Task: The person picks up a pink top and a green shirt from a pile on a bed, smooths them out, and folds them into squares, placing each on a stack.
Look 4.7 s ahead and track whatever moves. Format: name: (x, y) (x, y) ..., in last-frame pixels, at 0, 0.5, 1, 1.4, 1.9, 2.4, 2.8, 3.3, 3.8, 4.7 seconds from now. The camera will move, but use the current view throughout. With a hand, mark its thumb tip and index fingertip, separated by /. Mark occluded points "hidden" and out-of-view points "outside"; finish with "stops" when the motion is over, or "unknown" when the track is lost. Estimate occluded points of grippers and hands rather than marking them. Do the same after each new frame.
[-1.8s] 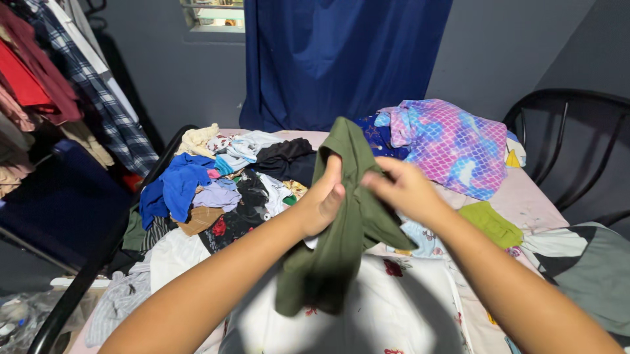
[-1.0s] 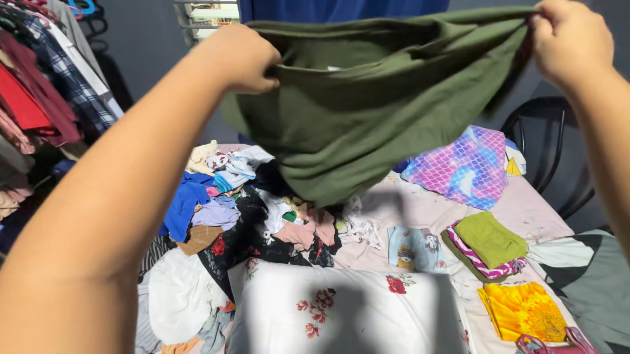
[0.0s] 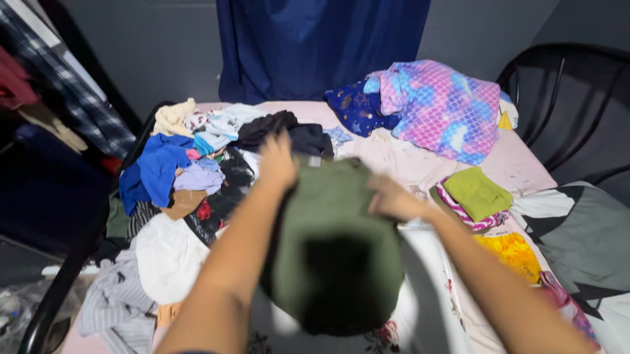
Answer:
olive green T-shirt: (335, 241) (326, 270) (336, 245) (337, 250) (336, 249) (336, 251) (331, 269) (337, 267) (325, 248) (347, 264)
left hand: (292, 159)/(285, 136) (305, 330)/(297, 309) (286, 230)/(290, 224) (290, 241)/(291, 237) (326, 276)/(327, 255) (344, 305)/(341, 295) (336, 335)/(336, 330) (307, 294)/(307, 258) (347, 294)/(350, 280) (283, 245)/(290, 233)
right hand: (385, 207)/(376, 191) (372, 319)/(371, 303) (384, 231)/(382, 229) (392, 243)/(388, 233) (373, 273)/(374, 267) (355, 298)/(349, 282) (367, 275)/(366, 259) (355, 319)/(348, 297) (372, 292)/(371, 272) (413, 340)/(407, 317)

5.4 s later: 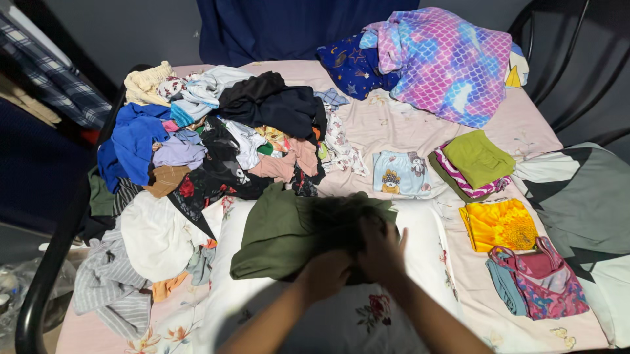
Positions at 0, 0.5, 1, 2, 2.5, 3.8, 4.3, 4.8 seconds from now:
olive green T-shirt: (310, 234) (309, 239) (316, 236) (341, 163) (341, 147) (361, 76) (300, 56) (245, 112)
left hand: (340, 267)/(343, 255) (244, 201)/(248, 198) (320, 268)/(322, 259) (271, 186)/(256, 167) (233, 98)/(225, 80) outside unknown
right hand: (361, 255)/(362, 223) (368, 298)/(368, 281) (379, 276)/(380, 270) (417, 176)/(418, 148) (433, 126)/(445, 110) outside outside (419, 39)/(409, 45)

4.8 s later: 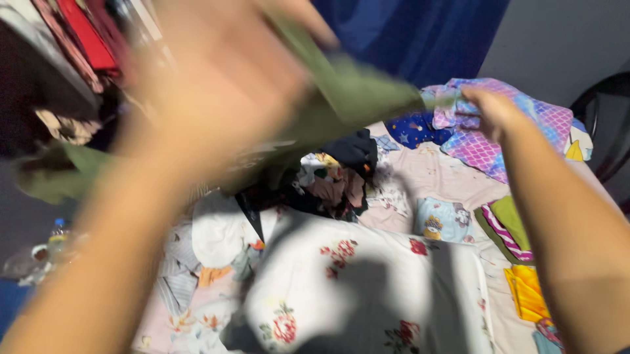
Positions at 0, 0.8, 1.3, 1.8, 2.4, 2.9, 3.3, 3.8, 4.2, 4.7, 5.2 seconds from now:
olive green T-shirt: (320, 118) (332, 265) (307, 228) (379, 118) (389, 136) (369, 120) (344, 257) (341, 258) (345, 265) (341, 262) (339, 259)
left hand: (330, 90)/(307, 80) (276, 309)/(264, 295) (229, 238)/(224, 236) (164, 48)/(168, 35) outside outside (116, 276)/(144, 274) (202, 248)/(200, 257) (243, 268)/(232, 270) (198, 276)/(200, 277) (209, 270)/(214, 272)
right hand: (466, 92)/(457, 96) (431, 336)/(427, 343) (463, 255)/(461, 262) outside outside outside/(626, 98) (568, 271)/(559, 258) (536, 316)/(522, 305) (461, 282)/(462, 280) (467, 313)/(467, 316) (466, 279)/(469, 255)

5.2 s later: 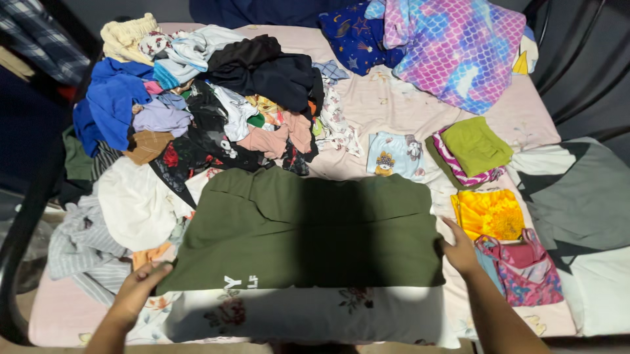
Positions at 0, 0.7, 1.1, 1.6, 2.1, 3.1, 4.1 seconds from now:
olive green T-shirt: (310, 234) (312, 232) (317, 184) (331, 146) (305, 161) (317, 188) (322, 238)
left hand: (163, 269)/(171, 268) (127, 258)/(138, 258) (59, 180)/(65, 179) (101, 76)/(96, 70) (63, 180)/(61, 164) (104, 214)/(107, 206) (251, 247)/(265, 220)
right hand: (438, 237)/(441, 212) (440, 249)/(432, 248) (520, 199)/(513, 203) (569, 103)/(552, 111) (564, 233)/(549, 230) (551, 241)/(542, 235) (467, 279)/(466, 276)

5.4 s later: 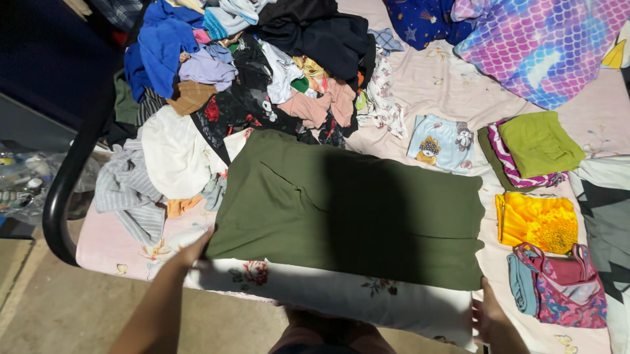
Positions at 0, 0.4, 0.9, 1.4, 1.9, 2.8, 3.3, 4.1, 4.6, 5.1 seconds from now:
olive green T-shirt: (345, 214) (345, 214) (342, 219) (334, 234) (328, 233) (359, 227) (339, 232) (345, 262) (332, 259) (336, 264)
left hand: (218, 229)/(212, 239) (199, 235)/(205, 235) (168, 244)/(175, 229) (172, 257)/(181, 242) (212, 232)/(209, 213) (289, 148)/(270, 136) (272, 143)/(276, 125) (237, 261)/(248, 242) (232, 240)/(235, 238) (236, 219)/(230, 199)
right hand: (481, 280)/(457, 300) (490, 274)/(487, 271) (514, 308)/(520, 299) (503, 331)/(496, 321) (442, 294)/(477, 295) (477, 193)/(466, 171) (480, 197)/(481, 189) (472, 282)/(486, 274) (473, 299)/(474, 286) (475, 284)/(461, 287)

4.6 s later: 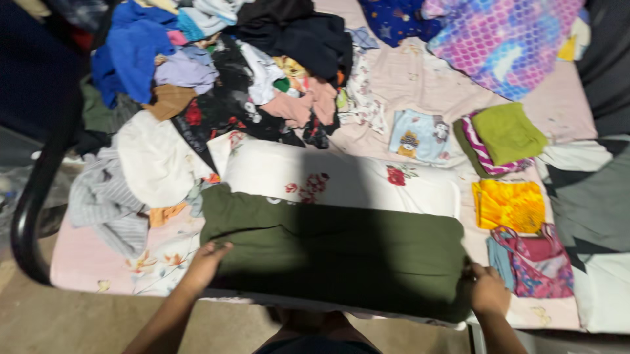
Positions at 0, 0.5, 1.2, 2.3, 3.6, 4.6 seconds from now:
olive green T-shirt: (333, 256) (339, 260) (335, 258) (304, 260) (284, 255) (271, 252)
left hand: (231, 246)/(233, 243) (236, 223)/(229, 204) (351, 236)/(362, 238) (369, 260)/(371, 243) (326, 248)/(333, 234) (325, 307)/(332, 270)
right hand: (468, 280)/(468, 268) (468, 266)/(455, 271) (460, 276)/(467, 274) (398, 301)/(392, 285) (346, 277)/(340, 264) (330, 227)/(335, 200)

